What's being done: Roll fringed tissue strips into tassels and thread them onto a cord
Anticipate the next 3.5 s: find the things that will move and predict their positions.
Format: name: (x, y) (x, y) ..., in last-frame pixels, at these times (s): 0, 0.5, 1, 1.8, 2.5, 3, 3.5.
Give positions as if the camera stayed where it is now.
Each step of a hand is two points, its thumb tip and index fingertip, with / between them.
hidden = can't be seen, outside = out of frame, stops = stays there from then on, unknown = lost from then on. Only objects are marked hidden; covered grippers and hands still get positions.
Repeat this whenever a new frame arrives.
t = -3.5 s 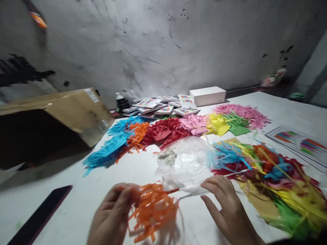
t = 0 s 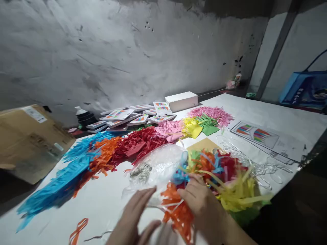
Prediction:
orange tissue tassel: (179, 211) (170, 219) outside outside outside outside outside
white cord: (156, 208) (143, 220) (133, 231) outside outside outside outside
multicolored bunch of tassels: (222, 178) (222, 178) (196, 194) (175, 197) stops
right hand: (185, 194)/(177, 193) (170, 198)/(172, 203) (145, 227)/(149, 230) outside outside unknown

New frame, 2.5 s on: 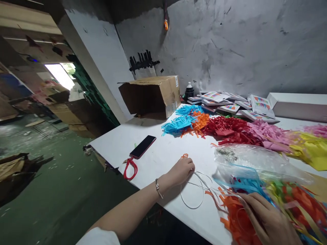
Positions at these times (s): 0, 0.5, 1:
orange tissue tassel: (240, 221) (238, 218) (236, 215)
white cord: (197, 187) (191, 174) (189, 179)
left hand: (193, 170)/(194, 175) (183, 161)/(185, 162) (181, 163)/(182, 156)

